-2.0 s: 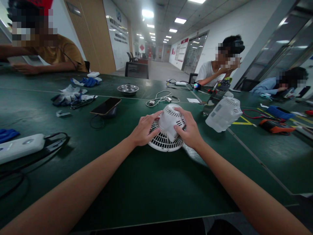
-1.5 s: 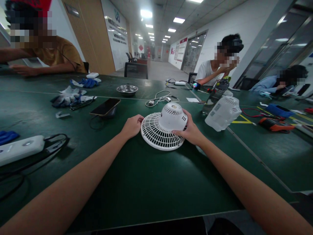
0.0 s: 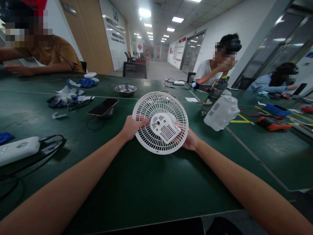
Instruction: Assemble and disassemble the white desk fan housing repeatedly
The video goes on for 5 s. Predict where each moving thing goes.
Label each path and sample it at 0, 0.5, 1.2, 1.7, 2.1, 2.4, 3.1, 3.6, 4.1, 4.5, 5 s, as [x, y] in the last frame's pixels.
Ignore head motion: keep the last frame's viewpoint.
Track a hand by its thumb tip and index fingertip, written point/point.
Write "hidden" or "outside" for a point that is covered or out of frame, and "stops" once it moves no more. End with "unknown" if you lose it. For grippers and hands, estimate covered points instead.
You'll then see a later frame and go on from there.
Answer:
white vented motor cover: [170, 121] [191, 113] [193, 118] [193, 118] [193, 118] hidden hidden hidden hidden hidden hidden
tall translucent white plastic housing: [221, 112] [221, 112] [221, 112] [218, 109] [225, 97] [202, 107] [221, 108] stops
right hand: [174, 121]/[167, 126] [186, 121]/[194, 107] [222, 113]/[238, 103] [210, 117]/[224, 114] [213, 108]/[227, 105] [197, 113]/[209, 109] [218, 113]/[230, 110] [225, 108]/[237, 103] [226, 108]/[242, 101] [229, 108]/[241, 101] [229, 107]/[239, 103]

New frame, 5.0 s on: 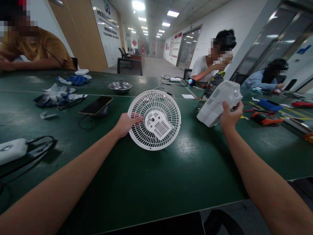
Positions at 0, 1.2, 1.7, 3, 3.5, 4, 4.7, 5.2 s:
white vented motor cover: hidden [226, 93] [229, 91] [230, 91] [205, 92] [183, 113] [172, 111] [172, 111]
tall translucent white plastic housing: [219, 103] [215, 108] [215, 106] [215, 107] [213, 108] stops
left hand: [143, 118]/[142, 117] [143, 118]/[142, 117] [143, 118]/[142, 117] [143, 118]/[142, 117] [143, 118]/[142, 117] [143, 118]/[142, 117] [143, 118]/[142, 117] [132, 105]/[140, 115]
right hand: [225, 102]/[235, 99] [217, 106]/[238, 95] [219, 105]/[241, 95] [220, 104]/[241, 94] [210, 102]/[213, 98] [181, 121]/[190, 114] [171, 120]/[161, 129] [172, 120]/[165, 121]

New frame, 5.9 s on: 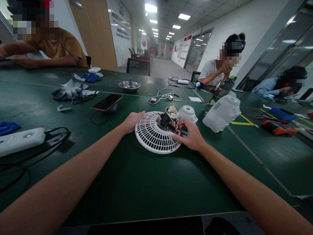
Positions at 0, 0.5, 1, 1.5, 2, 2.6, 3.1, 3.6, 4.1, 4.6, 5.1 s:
white round fan grille with motor: [160, 132] [160, 133] [167, 138] stops
left hand: [145, 112]/[147, 116] [148, 114]/[148, 121] [153, 118]/[147, 128] [154, 119]/[146, 130] [155, 119]/[147, 130] [155, 119]/[147, 130] stops
right hand: [173, 135]/[179, 127] [180, 128]/[182, 123] [182, 124]/[177, 114] [183, 121]/[186, 113] [187, 121]/[187, 113] [187, 123]/[186, 113] [185, 122]/[185, 113] [188, 121]/[184, 113] [186, 120]/[184, 114] [193, 117]/[196, 108] [194, 117]/[196, 113]

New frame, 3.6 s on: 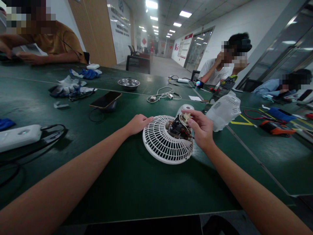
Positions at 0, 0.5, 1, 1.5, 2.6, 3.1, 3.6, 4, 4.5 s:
white vented motor cover: [185, 110] [185, 110] [185, 110] [191, 112] [177, 119] [177, 118] [177, 119] [177, 119] [174, 121]
left hand: [154, 118]/[146, 128] [154, 118]/[146, 128] [154, 117]/[145, 127] [153, 116]/[145, 126] [149, 114]/[145, 122] [155, 123]/[160, 113] [163, 133]/[164, 113] [161, 130]/[164, 114] [159, 130]/[166, 115]
right hand: [188, 120]/[185, 112] [187, 119]/[184, 112] [193, 116]/[196, 107] [194, 116]/[196, 112] [180, 131]/[187, 109] [180, 133]/[186, 110] [180, 133]/[185, 109] [181, 132]/[184, 110] [178, 135]/[181, 111]

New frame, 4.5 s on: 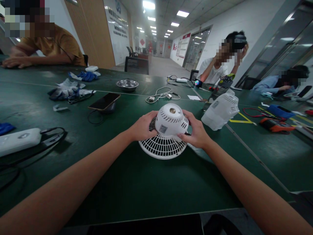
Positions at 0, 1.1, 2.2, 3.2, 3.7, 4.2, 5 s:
left hand: [158, 131]/[164, 115] [164, 134]/[163, 118] [163, 131]/[163, 119] [164, 134]/[162, 119] [160, 128]/[161, 105] [165, 141]/[166, 106] [165, 140]/[167, 109]

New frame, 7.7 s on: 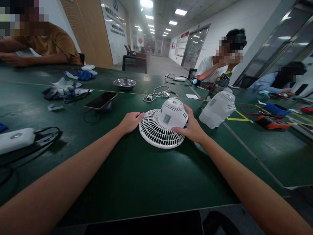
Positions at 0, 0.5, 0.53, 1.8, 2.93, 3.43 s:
white round fan grille with motor: [162, 129] [162, 129] [162, 129] [162, 129] [165, 120] [164, 117]
white vented motor cover: [173, 114] [173, 115] [173, 115] [173, 114] [180, 105] [174, 114]
left hand: [145, 114]/[141, 122] [145, 114]/[141, 122] [145, 113]/[141, 122] [145, 113]/[142, 122] [138, 105]/[144, 113] [152, 115]/[151, 116]
right hand: [173, 130]/[182, 103] [173, 129]/[181, 104] [173, 129]/[181, 104] [173, 129]/[181, 105] [181, 118]/[186, 102] [180, 117]/[174, 120]

